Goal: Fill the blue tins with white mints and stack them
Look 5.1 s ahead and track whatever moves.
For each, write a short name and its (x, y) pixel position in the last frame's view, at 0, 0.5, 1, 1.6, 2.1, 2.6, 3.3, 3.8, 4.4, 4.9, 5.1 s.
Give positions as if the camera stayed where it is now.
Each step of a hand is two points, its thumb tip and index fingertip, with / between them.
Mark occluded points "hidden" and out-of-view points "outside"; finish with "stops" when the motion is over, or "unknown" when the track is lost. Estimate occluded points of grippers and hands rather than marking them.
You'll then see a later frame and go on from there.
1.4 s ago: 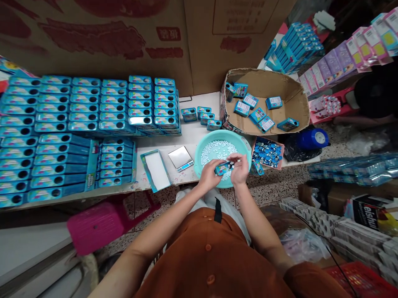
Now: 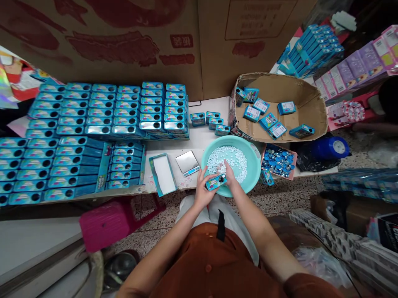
blue mint tin: (216, 182) (223, 178) (224, 177) (228, 175) (233, 179) (230, 177) (192, 168) (183, 159) stops
handful of white mints: hidden (240, 170) (240, 172) (242, 174) (245, 177) hidden hidden hidden hidden hidden hidden
left hand: (217, 186)/(217, 177) (221, 184)/(226, 173) (224, 182)/(228, 171) (226, 182)/(233, 172) (231, 183)/(236, 172) (229, 186)/(233, 173) (195, 172)/(195, 163) (186, 164)/(183, 156) (173, 173)/(159, 165) (173, 174)/(169, 169) (186, 165)/(184, 156)
right hand: (225, 158)/(223, 165) (250, 157)/(244, 163) (253, 159)/(244, 169) (258, 162)/(245, 169) (261, 166)/(249, 172) (267, 167)/(253, 173) (243, 176)/(241, 172) (229, 178)/(228, 178) (229, 160)/(228, 160) (210, 173)/(209, 163) (210, 173)/(210, 168)

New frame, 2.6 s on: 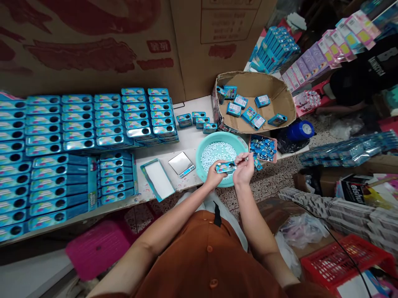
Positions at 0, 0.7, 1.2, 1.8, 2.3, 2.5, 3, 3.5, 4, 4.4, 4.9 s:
blue mint tin: (226, 167) (189, 166) (178, 161) stops
handful of white mints: hidden hidden hidden hidden hidden hidden (215, 164) (218, 168) (195, 154) (186, 151) (179, 152)
left hand: (226, 175)/(227, 164) (193, 170)/(191, 161) (181, 165)/(176, 158) (170, 175)/(154, 171) (170, 176)/(166, 172) (182, 165)/(178, 158) (182, 166)/(179, 158) (174, 180)/(171, 172) (169, 179)/(168, 172) (172, 174)/(168, 167) (168, 174)/(165, 167)
right hand: (255, 152)/(245, 159) (236, 166)/(233, 163) (224, 170)/(223, 171) (221, 155)/(219, 155) (205, 169)/(203, 160) (205, 170)/(204, 166) (213, 157)/(212, 164) (217, 156)/(218, 163) (195, 144)/(194, 148) (190, 138)/(188, 147) (183, 141)/(180, 151)

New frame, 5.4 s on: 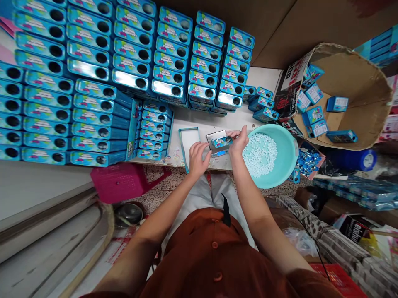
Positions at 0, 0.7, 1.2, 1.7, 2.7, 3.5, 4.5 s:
handful of white mints: (234, 137) (245, 141) (242, 140) (239, 140) hidden (254, 161) (239, 135)
left hand: (210, 152)/(210, 144) (215, 144)/(216, 138) (219, 143)/(219, 142) (228, 143)/(228, 137) (223, 147)/(221, 143) (227, 146)/(225, 140) (206, 157)/(206, 154)
right hand: (247, 126)/(234, 136) (253, 133)/(246, 135) (252, 134)/(243, 134) (253, 134)/(239, 133) (246, 155)/(246, 156) (258, 153)/(252, 156) (252, 124)/(243, 132)

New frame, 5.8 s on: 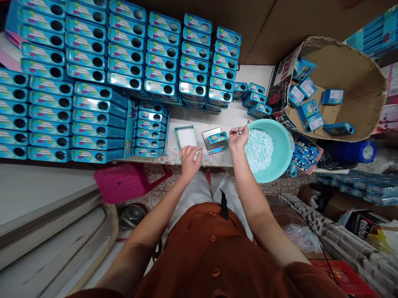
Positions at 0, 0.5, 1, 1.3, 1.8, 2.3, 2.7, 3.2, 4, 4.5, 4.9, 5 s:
handful of white mints: (237, 132) (255, 145) (257, 150) (242, 140) hidden hidden hidden hidden hidden hidden hidden hidden
left hand: (202, 152)/(203, 150) (204, 146)/(204, 143) (209, 144)/(207, 140) (202, 154)/(201, 150) (188, 167)/(188, 162) (186, 167)/(186, 162) (180, 170)/(181, 165) (188, 171)/(188, 166) (198, 168)/(198, 164) (191, 172)/(191, 168) (188, 176)/(188, 172) (188, 176)/(188, 173)
right hand: (249, 124)/(242, 132) (264, 138)/(259, 144) (265, 145)/(260, 148) (250, 134)/(244, 135) (243, 126)/(228, 128) (236, 133)/(222, 133) (246, 148)/(244, 150) (240, 156)/(239, 157) (246, 147)/(243, 148) (224, 136)/(223, 133) stops

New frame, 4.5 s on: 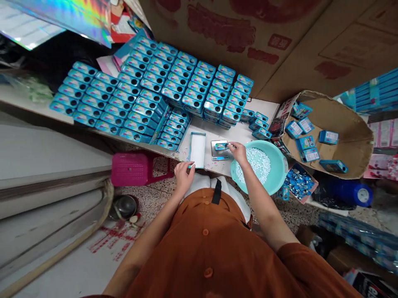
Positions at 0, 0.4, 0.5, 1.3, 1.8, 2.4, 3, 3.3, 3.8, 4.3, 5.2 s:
blue mint tin: (222, 147) (222, 147) (222, 147) (222, 147) (222, 147) (222, 147) (222, 147) (224, 146) (199, 145) (199, 137) (199, 132)
left hand: (194, 166)/(195, 164) (191, 169)/(192, 167) (191, 169)/(191, 167) (191, 172)/(192, 169) (190, 173)/(191, 171) (189, 174)/(190, 171) (202, 166)/(202, 162) (226, 154)/(226, 140) (197, 148)/(197, 141) (196, 140)/(198, 135) (198, 146)/(192, 130)
right hand: (227, 145)/(227, 144) (228, 145)/(227, 143) (228, 145)/(227, 143) (228, 146)/(226, 145) (228, 147)/(226, 145) (228, 147)/(226, 144) (243, 153)/(241, 151) (250, 168)/(248, 167) (222, 170)/(219, 169) (198, 171)/(200, 169) (201, 169)/(201, 169)

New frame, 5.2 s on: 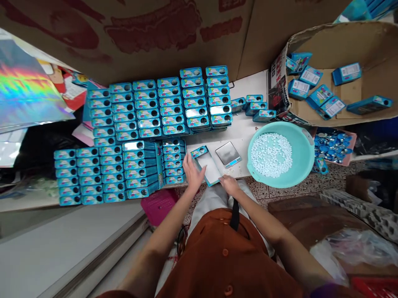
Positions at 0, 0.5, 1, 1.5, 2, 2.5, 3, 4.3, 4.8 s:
blue mint tin: (238, 104) (238, 104) (238, 104) (238, 104) (241, 107) (242, 151) (229, 155) (226, 154) (226, 154)
left hand: (205, 165)/(191, 154) (200, 157)/(195, 156) (199, 153)/(194, 152) (240, 158)/(236, 146) (243, 107)/(240, 103) (244, 157)/(241, 147) (233, 158)/(230, 151) (228, 174)/(215, 164) (229, 172)/(218, 162)
right hand: (221, 182)/(220, 182) (210, 163)/(211, 153) (208, 160)/(207, 151) (242, 164)/(237, 157) (275, 178)/(272, 171) (274, 156)/(271, 152) (263, 145)/(267, 136) (268, 148)/(271, 137) (253, 155)/(253, 150)

